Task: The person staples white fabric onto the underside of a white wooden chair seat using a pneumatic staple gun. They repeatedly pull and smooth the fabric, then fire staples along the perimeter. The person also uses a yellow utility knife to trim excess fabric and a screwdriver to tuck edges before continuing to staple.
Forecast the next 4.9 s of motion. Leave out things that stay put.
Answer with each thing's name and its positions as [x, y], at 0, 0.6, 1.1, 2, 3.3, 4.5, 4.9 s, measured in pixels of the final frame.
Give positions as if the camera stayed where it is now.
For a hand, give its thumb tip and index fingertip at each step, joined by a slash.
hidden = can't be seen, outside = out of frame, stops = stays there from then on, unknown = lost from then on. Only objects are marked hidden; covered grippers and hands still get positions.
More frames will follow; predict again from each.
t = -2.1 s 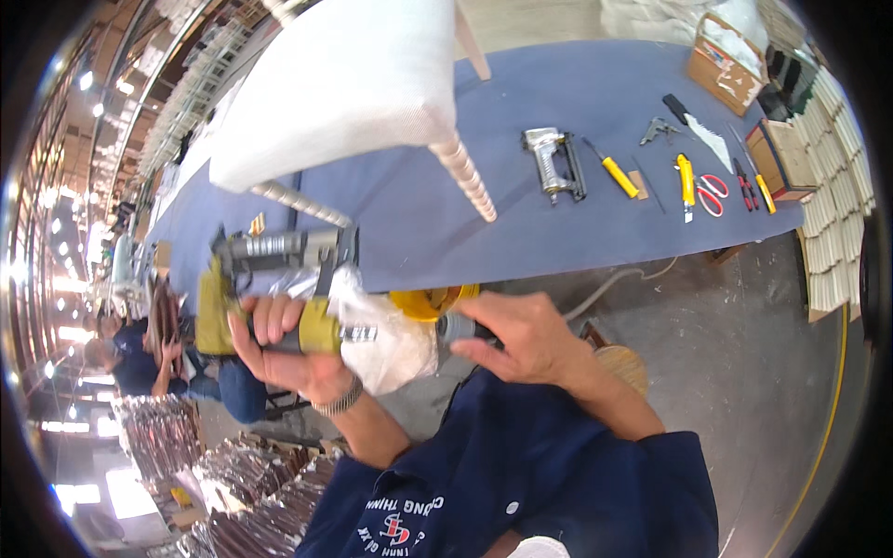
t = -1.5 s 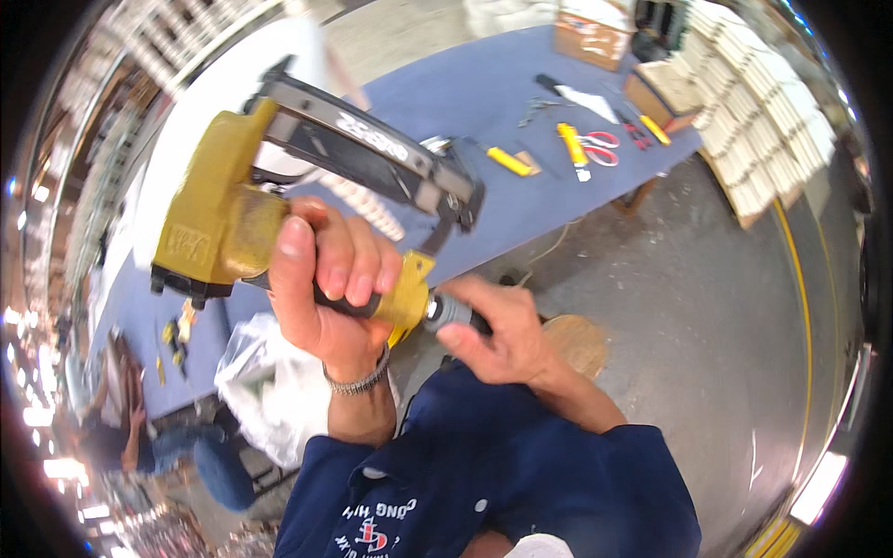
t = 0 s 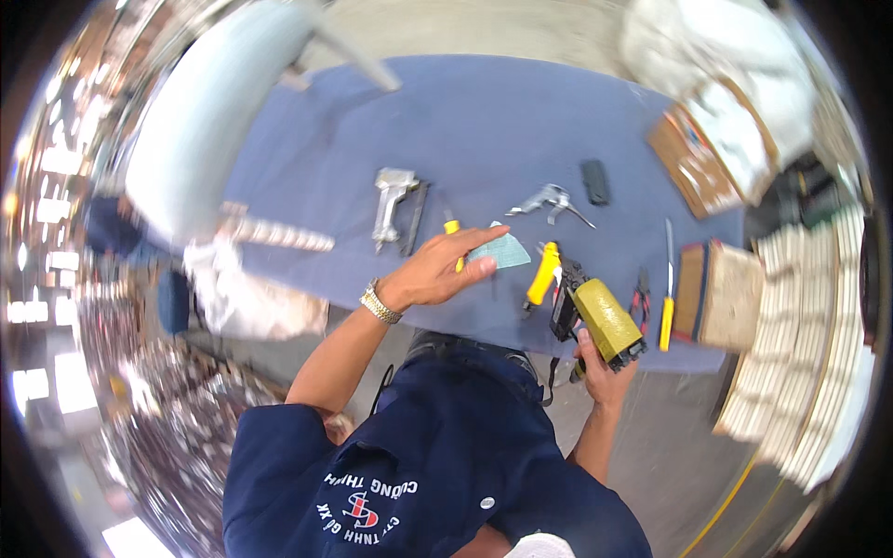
yellow pneumatic staple gun: [597, 318] [413, 270] [397, 307] [286, 228] [278, 225] [284, 250] [276, 248]
small teal cloth: [502, 251] [297, 276] [254, 247] [229, 218] stops
left hand: [494, 264]/[507, 230] [293, 273]/[287, 255] [247, 249]/[236, 244] [229, 223]/[224, 240] [231, 233]/[224, 238] [229, 239]/[223, 242] [230, 241]/[223, 241]
right hand: [577, 337]/[592, 318] [408, 298]/[409, 272] [396, 324]/[395, 302] [285, 254]/[280, 231] [274, 250]/[269, 230] [282, 275]/[276, 251] [277, 274]/[270, 249]

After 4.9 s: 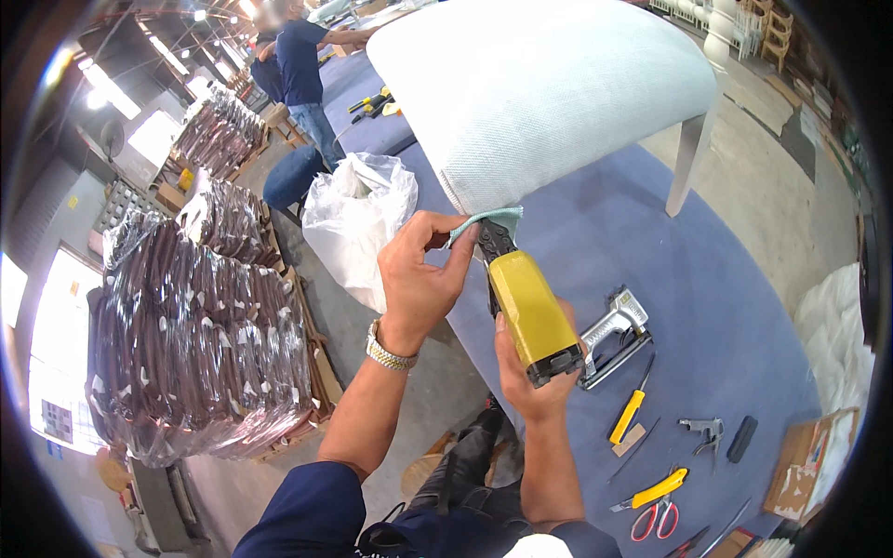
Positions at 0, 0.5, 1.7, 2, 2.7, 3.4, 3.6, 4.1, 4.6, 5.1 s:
yellow pneumatic staple gun: [527, 307] [546, 324] [525, 441] [515, 446] [557, 436] [442, 412] [419, 405] [401, 348] [421, 300] [426, 281]
small teal cloth: [488, 220] [496, 225] hidden hidden [459, 218] [468, 234] [466, 249] [493, 220] [503, 223] [502, 225]
left hand: [470, 236]/[463, 229] [482, 235]/[471, 234] [458, 189]/[436, 189] [491, 177]/[455, 176] [466, 233]/[461, 205] [460, 235]/[475, 220] [459, 242]/[473, 228] [487, 218]/[503, 203] [497, 214]/[504, 202] [500, 218]/[498, 204]
right hand: [499, 333]/[520, 302] [509, 342]/[533, 317] [507, 454]/[520, 439] [505, 459]/[515, 444] [533, 451]/[550, 441] [419, 403]/[442, 411] [398, 386]/[417, 397] [389, 331]/[406, 340] [414, 280]/[425, 285] [424, 266]/[433, 267]

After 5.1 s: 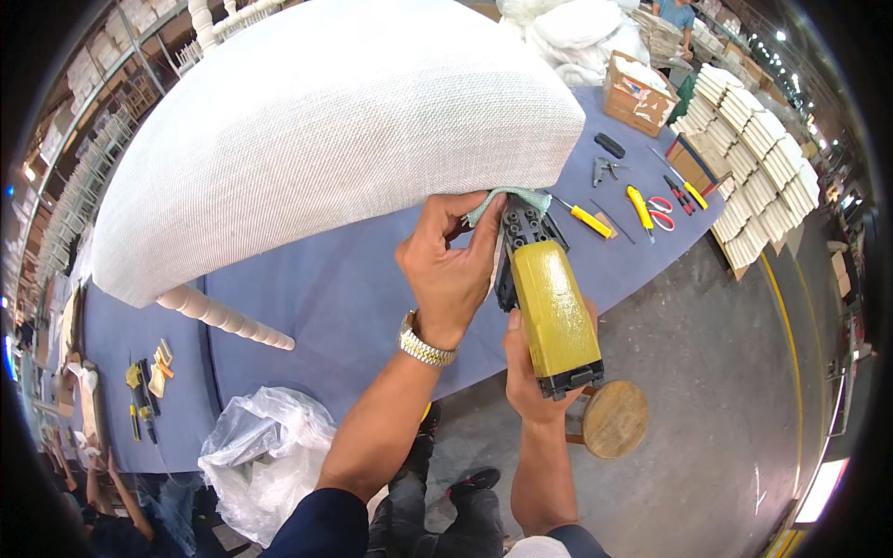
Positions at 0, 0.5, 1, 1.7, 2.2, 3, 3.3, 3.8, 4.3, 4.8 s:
yellow pneumatic staple gun: [548, 304] [540, 301] [578, 329] [565, 298] [568, 321] [552, 290] [562, 383] [537, 464] [584, 498] [642, 426]
small teal cloth: [508, 199] [504, 198] [532, 200] [528, 193] [521, 207] [512, 192] [522, 307] hidden hidden hidden
grey air hose with coupler: hidden hidden hidden hidden hidden hidden hidden [597, 408] [633, 428] [620, 336]
left hand: [494, 202]/[478, 198] [491, 202]/[475, 197] [516, 215]/[501, 211] [514, 201]/[498, 201] [509, 223]/[496, 216] [502, 203]/[488, 196] [499, 294]/[517, 272] [503, 169]/[535, 148] [534, 191]/[539, 174] [523, 241]/[486, 241]
right hand: [512, 319]/[538, 290] [505, 316]/[538, 281] [543, 341]/[569, 315] [526, 314]/[563, 278] [530, 338]/[566, 303] [518, 315]/[552, 277] [533, 397]/[560, 369] [522, 478]/[538, 461] [567, 511]/[588, 492] [636, 433]/[650, 419]

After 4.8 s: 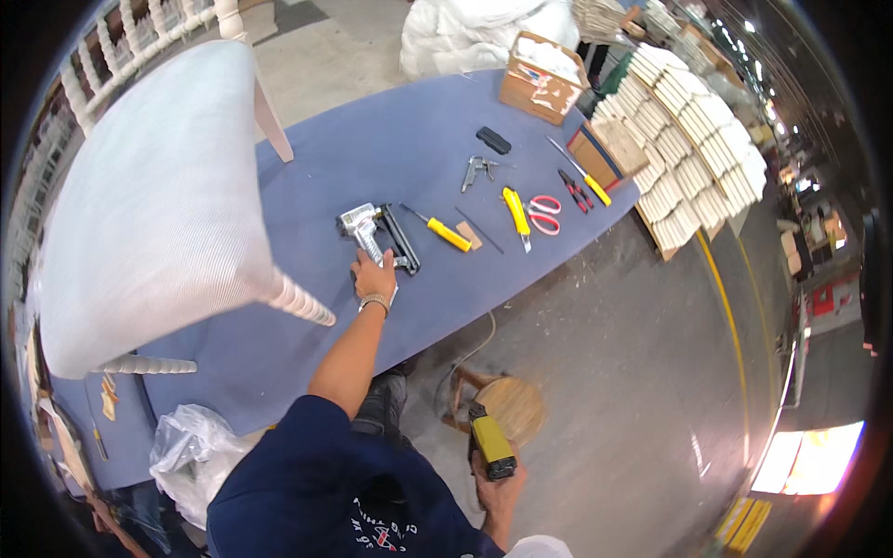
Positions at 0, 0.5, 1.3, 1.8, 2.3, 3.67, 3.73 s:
yellow pneumatic staple gun: [491, 444] [487, 289] [452, 177] [452, 177] [462, 173] [279, 365] [276, 362]
small teal cloth: hidden [407, 332] [149, 382] [224, 395] [311, 395] [190, 346] [187, 345]
white upholstered wooden chair: [160, 209] [160, 209] [156, 203] [163, 202] [179, 187] stops
grey air hose with coupler: [458, 363] [515, 363] [517, 283] [516, 233] hidden hidden hidden
left hand: [392, 250]/[359, 249] [421, 291]/[409, 284] [135, 341]/[119, 332] [196, 353]/[183, 353] [286, 403]/[276, 388] [188, 353]/[178, 357] [188, 354]/[178, 357]
right hand: [477, 453]/[496, 440] [484, 313]/[493, 282] [348, 241]/[336, 200] [357, 156]/[363, 133] [453, 190]/[460, 170] [283, 405]/[273, 381] [278, 402]/[267, 378]

